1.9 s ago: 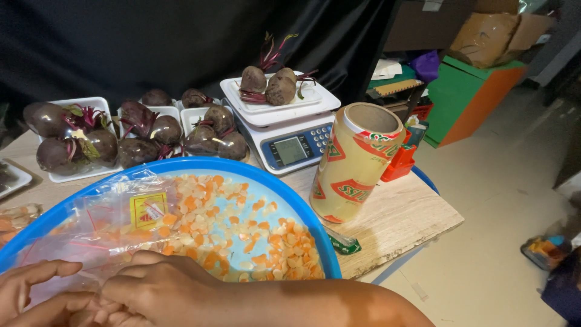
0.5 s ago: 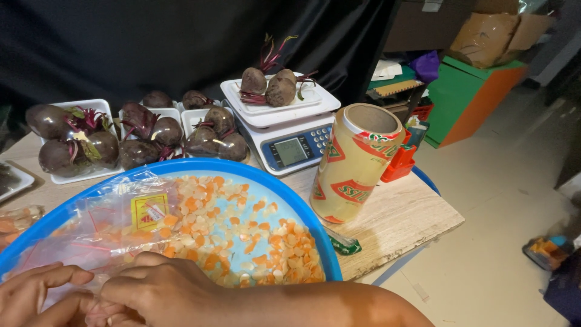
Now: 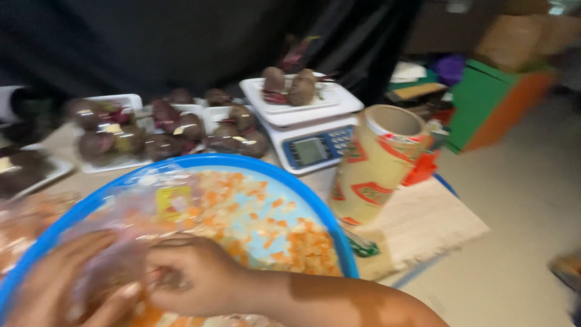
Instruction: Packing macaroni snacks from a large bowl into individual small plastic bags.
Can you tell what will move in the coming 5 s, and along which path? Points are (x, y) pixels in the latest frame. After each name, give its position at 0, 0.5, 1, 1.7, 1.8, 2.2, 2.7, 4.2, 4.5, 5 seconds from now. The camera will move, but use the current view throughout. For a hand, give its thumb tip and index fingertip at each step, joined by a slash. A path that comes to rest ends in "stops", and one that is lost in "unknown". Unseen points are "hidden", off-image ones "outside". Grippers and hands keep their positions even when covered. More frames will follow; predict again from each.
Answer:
small clear zip bag: (132, 277) (133, 289) (146, 299) (147, 296) (146, 297) (143, 303) (136, 299) (137, 295) (148, 296) (140, 299)
left hand: (129, 295)/(114, 236) (121, 285)/(118, 286) (125, 300)/(125, 301) (123, 285)/(124, 289) (125, 285)/(125, 292) (127, 289)/(128, 294) (130, 296)/(127, 289) (127, 308)/(111, 298) (154, 319)/(138, 268) (149, 311)/(128, 276)
right hand: (154, 286)/(155, 284) (157, 273)/(147, 282) (171, 281)/(164, 287) (159, 268)/(153, 275) (156, 272)/(153, 281) (157, 281)/(159, 287) (159, 281)/(163, 284) (160, 281)/(164, 280) (154, 288)/(153, 279) (153, 284)/(166, 280)

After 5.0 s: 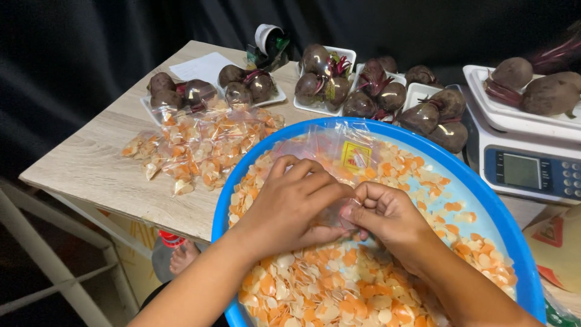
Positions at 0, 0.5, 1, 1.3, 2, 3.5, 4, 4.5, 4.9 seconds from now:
small clear zip bag: (338, 216) (338, 215) (306, 174) (307, 174) (335, 198) (346, 229) stops
handful of orange and white macaroni snacks: hidden hidden hidden hidden (379, 195) (372, 203) (374, 201) (361, 209) (357, 210)
left hand: (352, 229)/(349, 194) (349, 227)/(347, 192) (328, 181)/(315, 146) (329, 189)/(317, 149) (339, 225)/(331, 192) (351, 250)/(341, 220) stops
right hand: (341, 211)/(352, 214) (340, 212)/(353, 214) (298, 299)/(285, 257) (309, 299)/(282, 279) (389, 168)/(368, 170) (393, 163)/(369, 174) (390, 165)/(362, 175) (388, 166)/(364, 180) (391, 166)/(365, 180)

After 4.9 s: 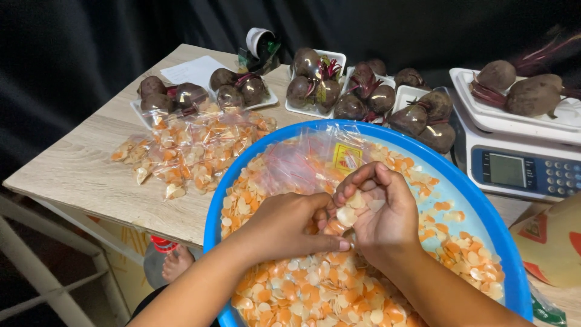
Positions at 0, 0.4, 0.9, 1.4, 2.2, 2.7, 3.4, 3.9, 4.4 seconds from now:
small clear zip bag: (337, 231) (333, 229) (333, 233) (333, 229) (331, 208) (327, 198) (313, 188) (330, 213) (331, 211)
handful of orange and white macaroni snacks: (350, 211) (348, 213) (345, 218) (338, 222) (331, 208) (329, 195) (314, 185) (326, 213) (330, 213)
left hand: (342, 247)/(330, 223) (341, 244)/(331, 219) (347, 253)/(338, 222) (346, 244)/(333, 214) (333, 224)/(341, 210) (321, 192)/(334, 208) (314, 183)/(326, 185) (329, 220)/(338, 206) (330, 224)/(343, 205)
right hand: (382, 167)/(357, 181) (385, 169)/(360, 181) (381, 175)/(356, 192) (373, 176)/(348, 194) (346, 202)/(342, 205) (348, 197)/(340, 172) (336, 262)/(328, 265) (352, 204)/(343, 202) (354, 203)/(345, 193)

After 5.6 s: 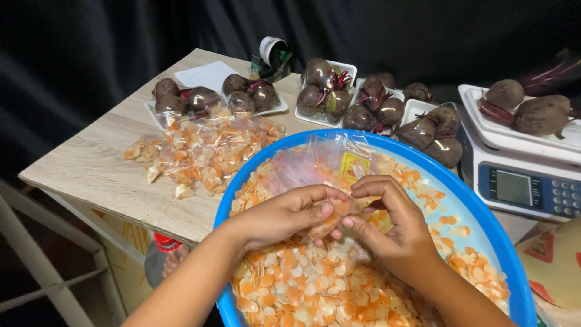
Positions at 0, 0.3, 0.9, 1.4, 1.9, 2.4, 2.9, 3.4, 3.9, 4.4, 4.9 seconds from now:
small clear zip bag: (332, 218) (328, 224) (328, 227) (314, 194) (214, 113) hidden hidden hidden hidden hidden hidden
small clear zip bag: hidden hidden hidden hidden hidden hidden (339, 197) (329, 218) (329, 217) (324, 217) (339, 196)
left hand: (333, 210)/(350, 207) (335, 214)/(350, 216) (335, 218)/(352, 216) (322, 185)/(340, 181) (221, 118)/(211, 100) (309, 154)/(314, 121) (329, 198)/(325, 200) (318, 210)/(317, 211) (323, 205)/(321, 202) (312, 205)/(316, 209) (336, 197)/(323, 191)
right hand: (346, 219)/(350, 205) (341, 224)/(339, 220) (347, 220)/(336, 221) (375, 199)/(374, 176) (371, 192)/(369, 180) (339, 224)/(340, 220) (352, 201)/(353, 204) (351, 208)/(349, 208) (347, 203)/(342, 203) (346, 204)/(340, 204) (356, 200)/(357, 197)

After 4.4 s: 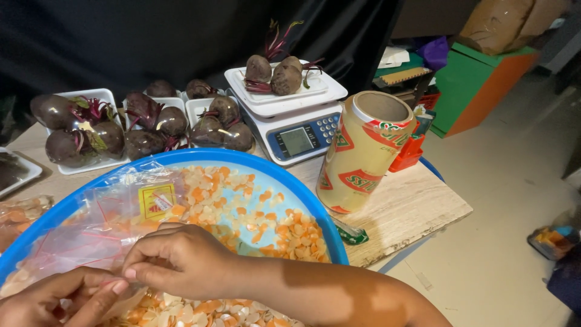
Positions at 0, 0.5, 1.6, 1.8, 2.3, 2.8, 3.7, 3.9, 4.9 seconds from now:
small clear zip bag: (127, 292) (117, 268) (129, 285) (132, 274) (134, 281) (134, 284) (94, 284) (96, 290) (143, 315)
handful of orange and white macaroni snacks: hidden hidden hidden hidden hidden hidden outside (165, 279) (175, 261)
left hand: (116, 283)/(124, 282) (111, 274)/(88, 278) (124, 300)/(107, 310) (123, 289)/(102, 286) (145, 308)/(128, 256) (145, 307)/(125, 258) (127, 297)/(103, 255) (131, 304)/(105, 256) outside/(145, 317)
right hand: (131, 270)/(127, 273) (144, 256)/(142, 252) (145, 289)/(139, 270) (146, 275)/(143, 264) (150, 272)/(153, 250) (153, 272)/(152, 251) outside (159, 300)/(151, 293) (168, 214)/(167, 232)

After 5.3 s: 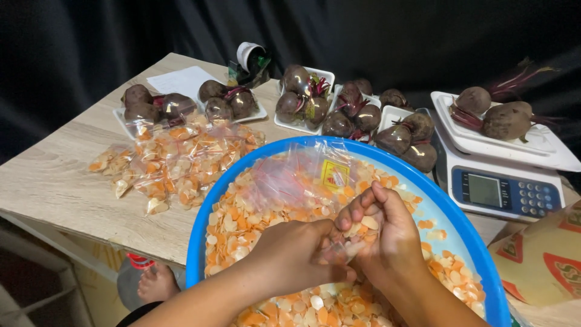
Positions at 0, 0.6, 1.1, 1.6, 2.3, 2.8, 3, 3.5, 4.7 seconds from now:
small clear zip bag: (337, 252) (335, 252) (336, 245) (296, 218) (188, 142) hidden hidden hidden hidden
small clear zip bag: hidden hidden hidden hidden hidden hidden (317, 218) (313, 237) (320, 238)
handful of orange and white macaroni snacks: (360, 233) (335, 252) (336, 245) hidden hidden hidden hidden hidden hidden
left hand: (354, 276)/(339, 246) (354, 277)/(329, 253) (353, 264)/(336, 242) (306, 178)/(324, 194) (207, 152)/(190, 135) (300, 206)/(308, 173) (321, 252)/(329, 201) (322, 220)/(316, 223) (324, 226)/(321, 227)
right hand: (374, 187)/(366, 207) (375, 187)/(368, 209) (391, 189)/(373, 207) (410, 179)/(390, 189) (351, 199)/(347, 200) (328, 231)/(326, 228) (328, 225)/(333, 232) (326, 235)/(323, 234) (328, 230)/(329, 234)

